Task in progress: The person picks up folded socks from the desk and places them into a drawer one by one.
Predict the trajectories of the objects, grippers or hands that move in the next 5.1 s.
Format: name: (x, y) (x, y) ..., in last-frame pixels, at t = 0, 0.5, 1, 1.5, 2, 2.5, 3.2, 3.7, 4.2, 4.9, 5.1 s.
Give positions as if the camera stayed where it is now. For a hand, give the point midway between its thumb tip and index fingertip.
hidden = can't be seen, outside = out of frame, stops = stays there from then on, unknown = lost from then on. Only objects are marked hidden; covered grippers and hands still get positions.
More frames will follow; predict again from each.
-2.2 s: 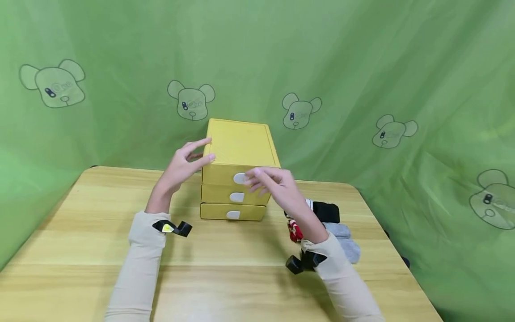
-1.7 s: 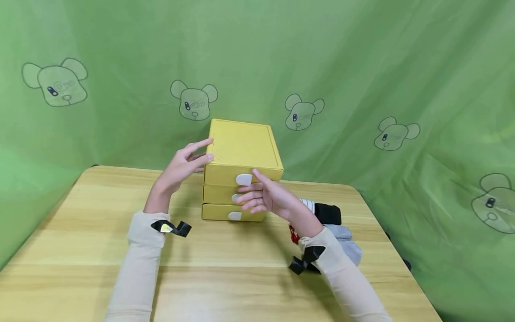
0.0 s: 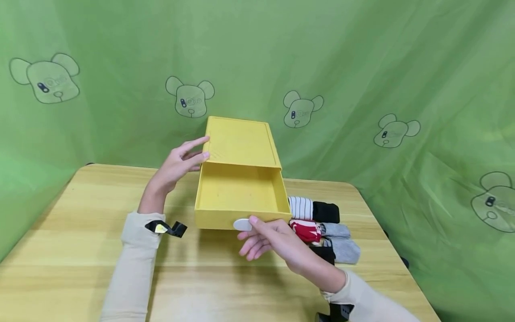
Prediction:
folded white socks with black stripes: (300, 208) (300, 208) (300, 208) (300, 208) (300, 209) (300, 208) (298, 208) (300, 201) (303, 184) (301, 156) (286, 156)
right hand: (256, 229) (259, 234) (312, 188) (311, 183) (308, 200) (306, 203) (306, 204) (309, 195) (316, 180) (311, 147) (296, 148)

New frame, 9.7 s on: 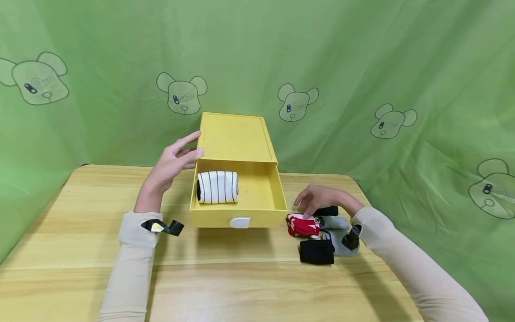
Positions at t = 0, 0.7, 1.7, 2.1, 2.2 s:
folded red and white socks: (303, 226) (303, 227) (305, 209) (310, 174) (310, 167)
right hand: (312, 211) (310, 219) (314, 203) (321, 169) (321, 161)

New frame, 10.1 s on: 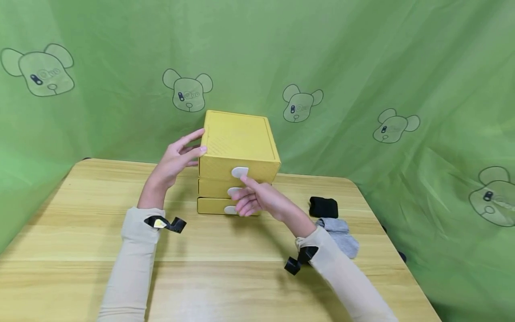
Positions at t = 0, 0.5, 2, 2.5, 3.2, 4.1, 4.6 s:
yellow drawer with white handle: (232, 191) (232, 191) (236, 205) (235, 215) stops
right hand: (250, 189) (249, 193) (249, 218) (248, 234) (249, 242) (308, 210) (330, 196)

